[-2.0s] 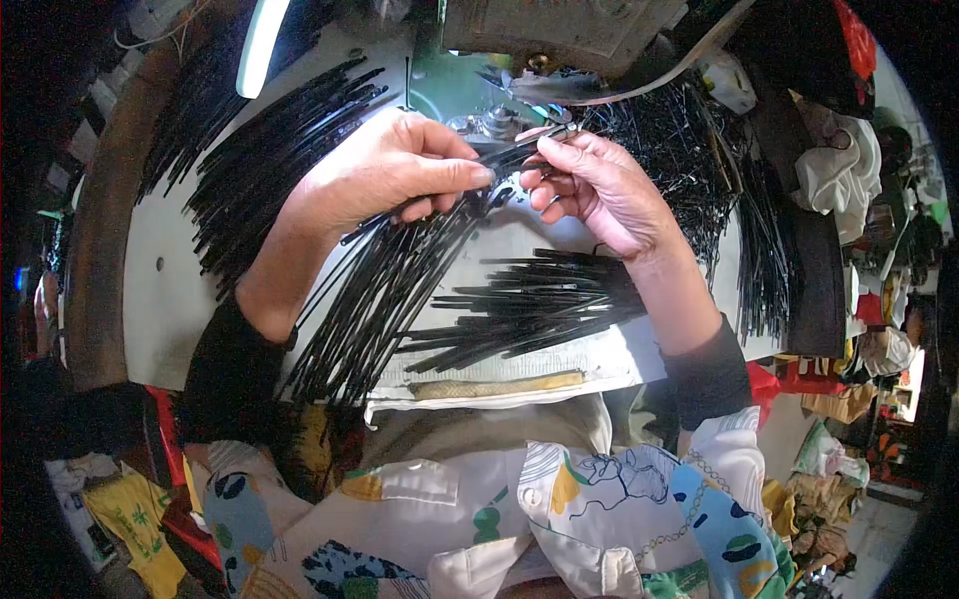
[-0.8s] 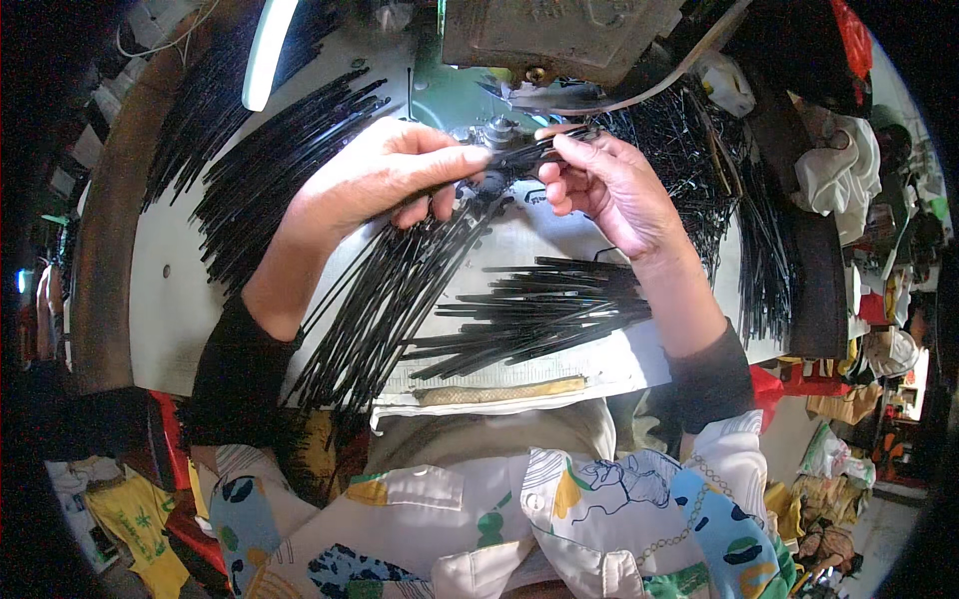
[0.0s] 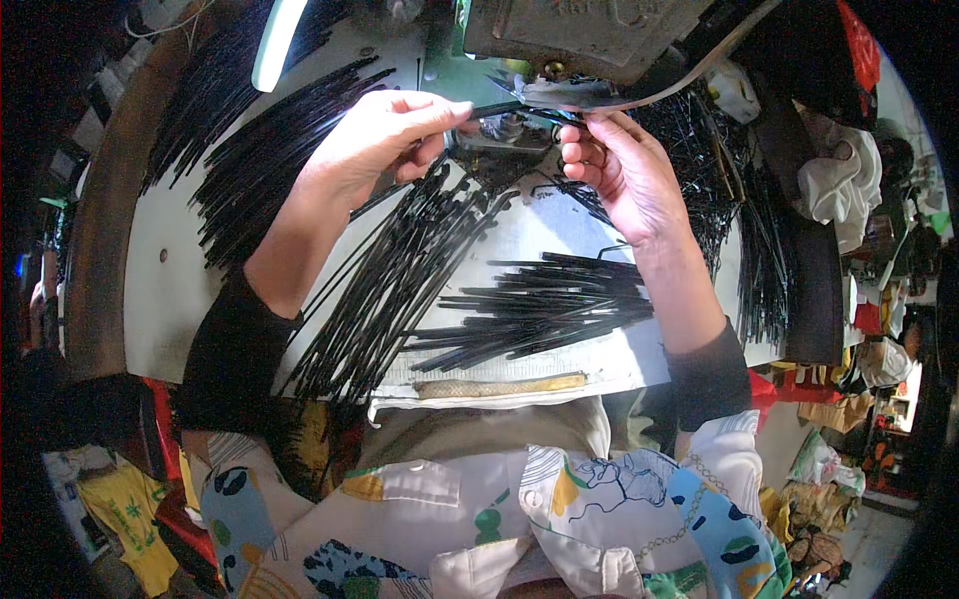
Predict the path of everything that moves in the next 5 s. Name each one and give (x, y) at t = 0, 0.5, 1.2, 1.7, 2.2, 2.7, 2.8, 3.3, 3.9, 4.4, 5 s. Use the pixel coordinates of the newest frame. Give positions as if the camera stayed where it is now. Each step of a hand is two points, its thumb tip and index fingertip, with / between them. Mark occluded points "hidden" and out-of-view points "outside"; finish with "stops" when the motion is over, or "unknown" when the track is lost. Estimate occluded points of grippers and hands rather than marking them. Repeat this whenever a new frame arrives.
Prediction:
black folding umbrella rib: (506, 108) (510, 110) (512, 109) (514, 106) (497, 153) (559, 224) (554, 230) (548, 245) (527, 255) (530, 242) (524, 233)
left hand: (467, 110)/(464, 134) (470, 110)/(467, 134) (469, 108)/(465, 133) (470, 111)/(466, 131) (467, 150)/(461, 171) (452, 174)/(426, 184) (449, 188)/(421, 169) (427, 222)/(411, 209) (478, 156)/(481, 144) (498, 140)/(497, 122) (504, 122)/(496, 118)
right hand: (600, 115)/(577, 114) (595, 117)/(575, 115) (623, 105)/(591, 110) (631, 104)/(596, 108) (545, 171)/(553, 142) (534, 194)/(521, 183) (533, 203)/(520, 195) (529, 213)/(512, 199) (510, 225)/(499, 203) (517, 189)/(504, 176) (520, 173)/(511, 169)

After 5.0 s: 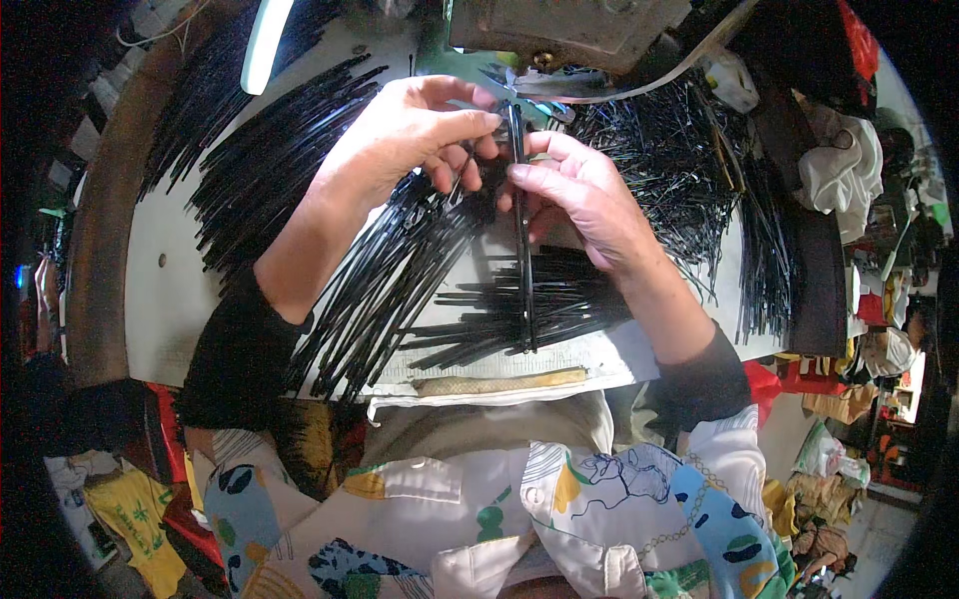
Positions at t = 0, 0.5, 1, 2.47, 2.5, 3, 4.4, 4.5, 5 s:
black folding umbrella rib: (523, 228) (529, 236) (554, 238) (558, 234) (558, 232) (559, 218) hidden hidden hidden
thin black metal rod: (454, 186) (461, 213) (468, 241) (472, 239) (472, 239) (556, 218) hidden hidden hidden
pile of short black metal strips: (527, 302) (527, 302) (527, 302) (527, 302) (527, 302) (527, 302) (528, 313) (528, 311) (505, 278)
left hand: (500, 117)/(493, 112) (500, 122)/(488, 141) (500, 124)/(500, 132) (509, 112)/(494, 144) (510, 112)/(496, 142) (510, 122)/(497, 144) (524, 232)/(516, 225) (518, 224)/(509, 218) (497, 208)/(483, 197)
right hand: (517, 167)/(509, 164) (517, 160)/(514, 168) (517, 148)/(508, 150) (520, 134)/(512, 145) (522, 133)/(513, 145) (533, 169)/(509, 187) (553, 389)/(532, 304) (539, 368)/(519, 293) (512, 302)/(504, 250)

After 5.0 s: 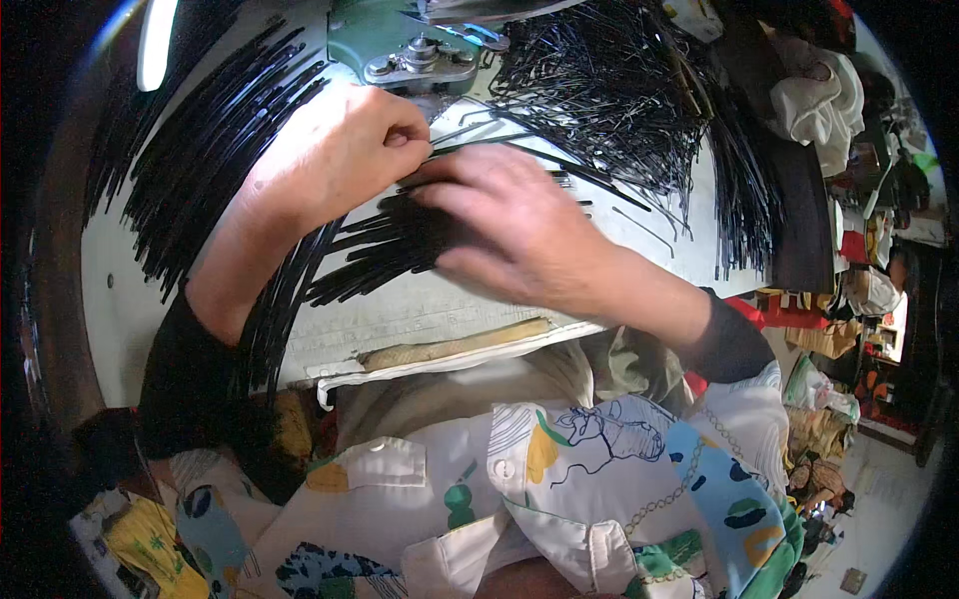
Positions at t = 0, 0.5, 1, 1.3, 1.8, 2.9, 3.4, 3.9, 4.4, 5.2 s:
black hinged umbrella strut: hidden hidden (518, 123) (529, 115) (535, 115) (503, 128) (496, 125) (503, 130) (526, 93) (527, 144)
black metal umbrella rib: hidden hidden hidden (358, 160) (354, 151) (346, 123) (336, 129) (329, 123) (237, 213) hidden
left hand: (423, 152)/(409, 143) (422, 143)/(409, 137) (410, 133)/(407, 132) (396, 118)/(397, 116) (379, 108)/(382, 110) (378, 80)/(383, 94) (369, 84)/(378, 93) (371, 72)/(380, 86) (434, 100)/(450, 117) (286, 157)/(274, 149)
right hand: (451, 253)/(433, 196) (530, 122)/(535, 109) (529, 112)/(533, 111) (526, 113)/(529, 108) (542, 74)/(534, 59) (468, 86)/(454, 84) (457, 76)/(440, 82) (458, 72)/(438, 76) (556, 41)/(529, 43) (529, 51)/(500, 57)

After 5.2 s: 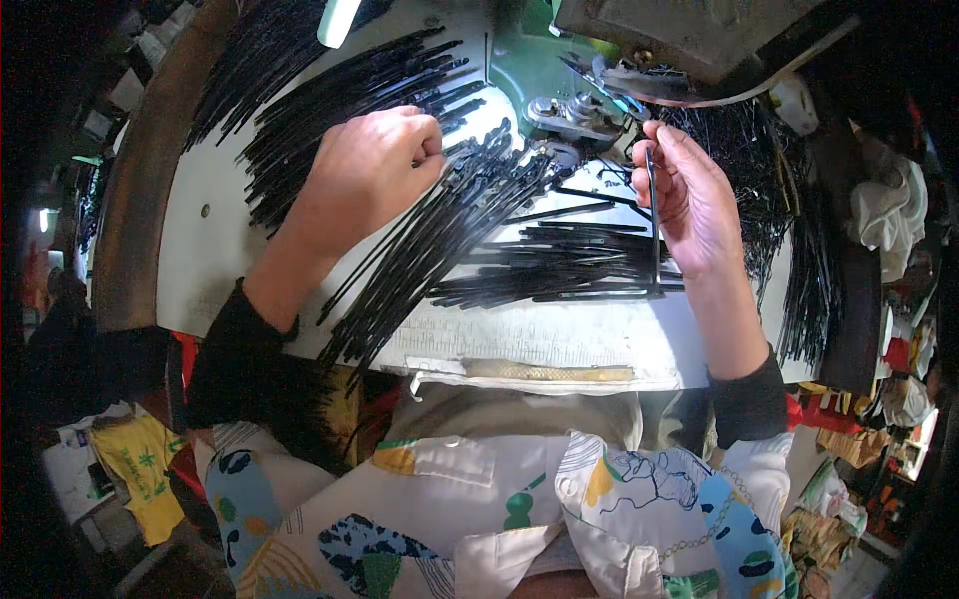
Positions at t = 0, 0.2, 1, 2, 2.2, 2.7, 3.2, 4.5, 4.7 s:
black hinged umbrella strut: (653, 213) (653, 212) (603, 228) (612, 223) (614, 224) (614, 228) (623, 230) (608, 144) (612, 99)
black metal umbrella rib: hidden hidden (520, 122) (506, 148) (503, 150) (499, 149) (502, 150) (558, 154) (559, 98)
left hand: (437, 158)/(425, 147) (436, 151)/(426, 136) (540, 132)/(525, 110) (562, 122)/(543, 120) (564, 124)/(546, 131) (563, 121)/(551, 128) (571, 121)/(562, 134) (571, 153)/(542, 177) (541, 98)/(531, 121)
right hand: (672, 132)/(646, 128) (667, 132)/(639, 130) (590, 168)/(568, 156) (596, 153)/(579, 145) (599, 156)/(579, 147) (602, 154)/(579, 150) (604, 151)/(575, 153) (644, 135)/(607, 131) (672, 113)/(644, 110)

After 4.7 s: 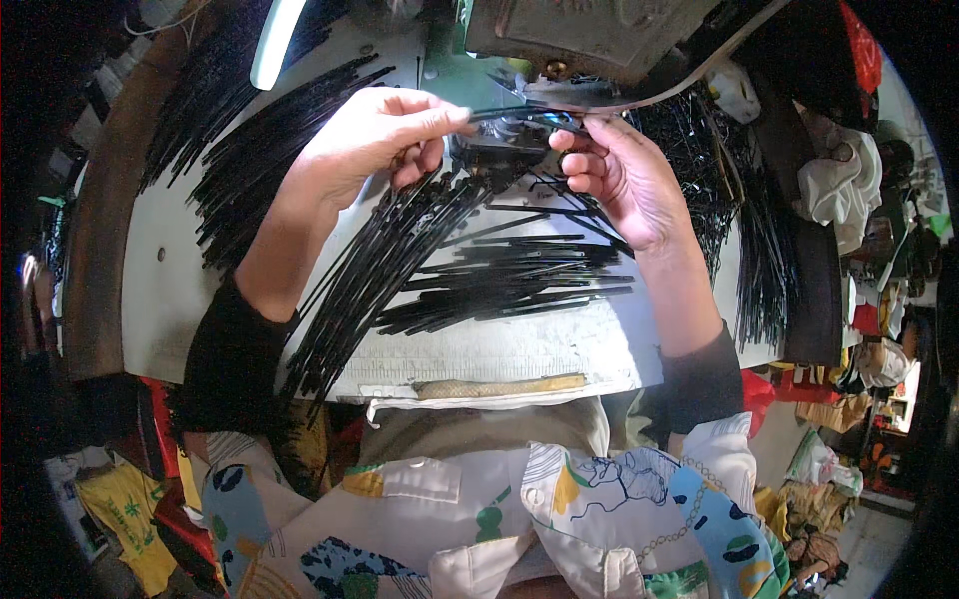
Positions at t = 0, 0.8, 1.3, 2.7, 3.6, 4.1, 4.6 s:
black hinged umbrella strut: (539, 111) (547, 110) (551, 108) (553, 268) (542, 266) (540, 263) (543, 253)
black metal umbrella rib: (487, 115) (496, 111) (496, 105) (540, 250) (532, 254) (530, 247) (531, 235)
thin black metal rod: hidden hidden hidden (311, 269) (468, 168) (477, 163) (489, 148)
left hand: (468, 118)/(461, 142) (473, 110)/(467, 134) (472, 110)/(467, 128) (382, 182)/(371, 188) (484, 126)/(490, 121) (498, 116)/(501, 109) (507, 110)/(503, 98)
right hand: (601, 118)/(573, 118) (596, 117)/(571, 112) (617, 109)/(590, 110) (520, 220)/(501, 207) (515, 210)/(495, 191) (514, 195)/(494, 180) (519, 172)/(502, 163)

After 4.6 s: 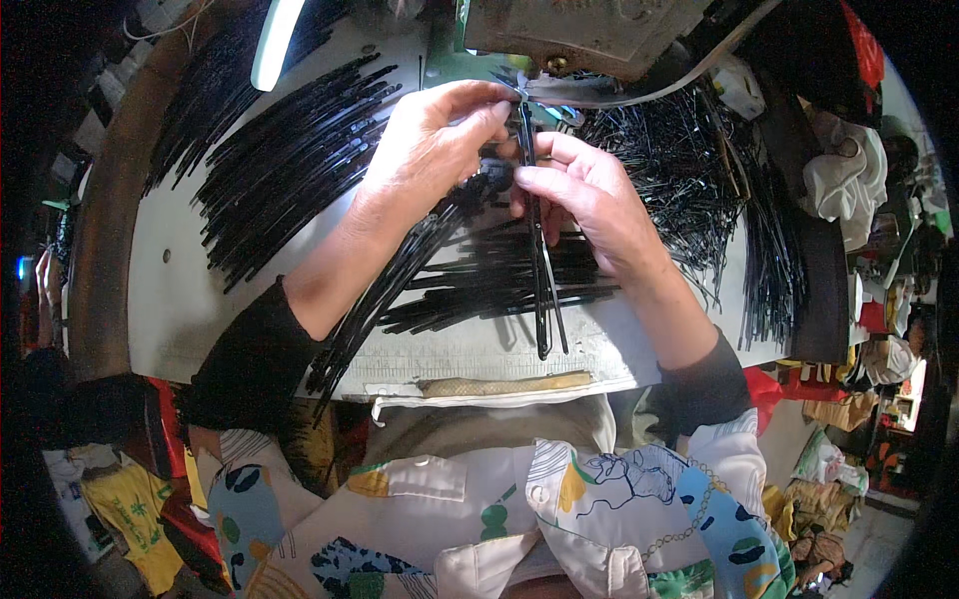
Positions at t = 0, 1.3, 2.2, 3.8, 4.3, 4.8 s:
black hinged umbrella strut: (547, 252) (570, 243) (567, 238) (714, 247) hidden hidden
black metal umbrella rib: (535, 234) (542, 237) (532, 233) (714, 247) hidden hidden
thin black metal rod: (491, 147) (466, 249) (463, 241) (714, 247) hidden hidden
left hand: (509, 109)/(504, 97) (513, 125)/(513, 137) (506, 117)/(507, 136) (553, 461)/(563, 434) (564, 583)/(552, 573) (555, 273)/(551, 256)
right hand: (522, 171)/(505, 162) (535, 153)/(526, 164) (524, 142)/(513, 154) (696, 191)/(675, 195) (772, 197)/(787, 180) (637, 166)/(640, 156)

